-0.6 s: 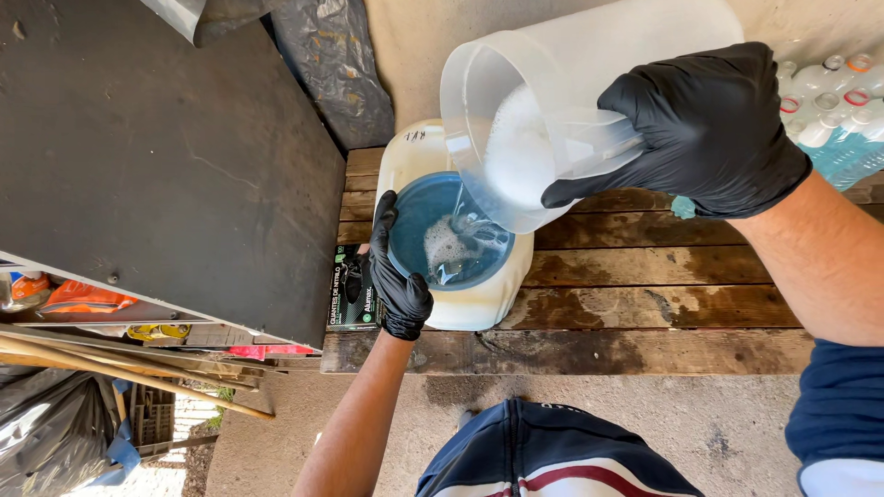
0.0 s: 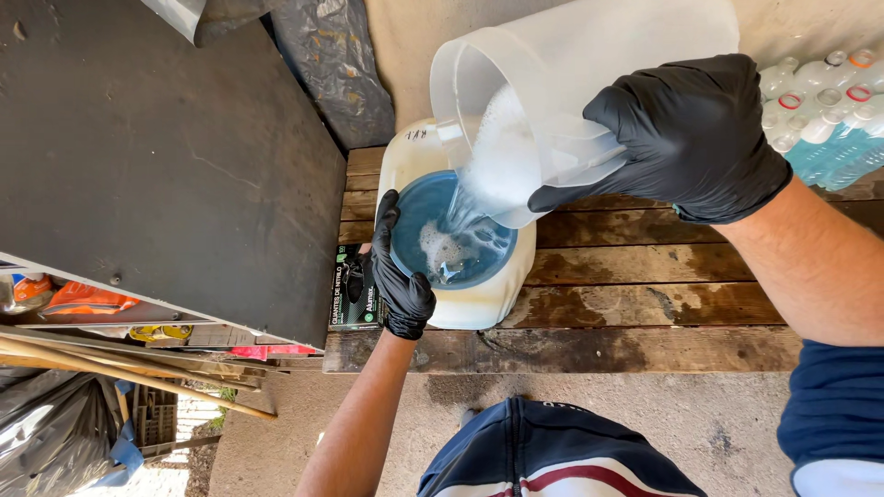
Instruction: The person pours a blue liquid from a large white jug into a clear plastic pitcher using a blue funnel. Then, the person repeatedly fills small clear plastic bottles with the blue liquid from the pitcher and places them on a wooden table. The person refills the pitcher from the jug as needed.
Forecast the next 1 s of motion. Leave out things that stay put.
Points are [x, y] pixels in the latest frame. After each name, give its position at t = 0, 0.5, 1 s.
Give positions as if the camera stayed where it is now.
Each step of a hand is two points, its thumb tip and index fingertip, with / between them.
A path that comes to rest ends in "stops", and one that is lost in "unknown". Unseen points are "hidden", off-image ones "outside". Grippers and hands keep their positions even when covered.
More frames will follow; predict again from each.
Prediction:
clear plastic pitcher: [573, 99] [567, 116] [640, 197]
right hand: [540, 183]/[611, 123] [546, 181]/[631, 124] [729, 208]/[740, 201]

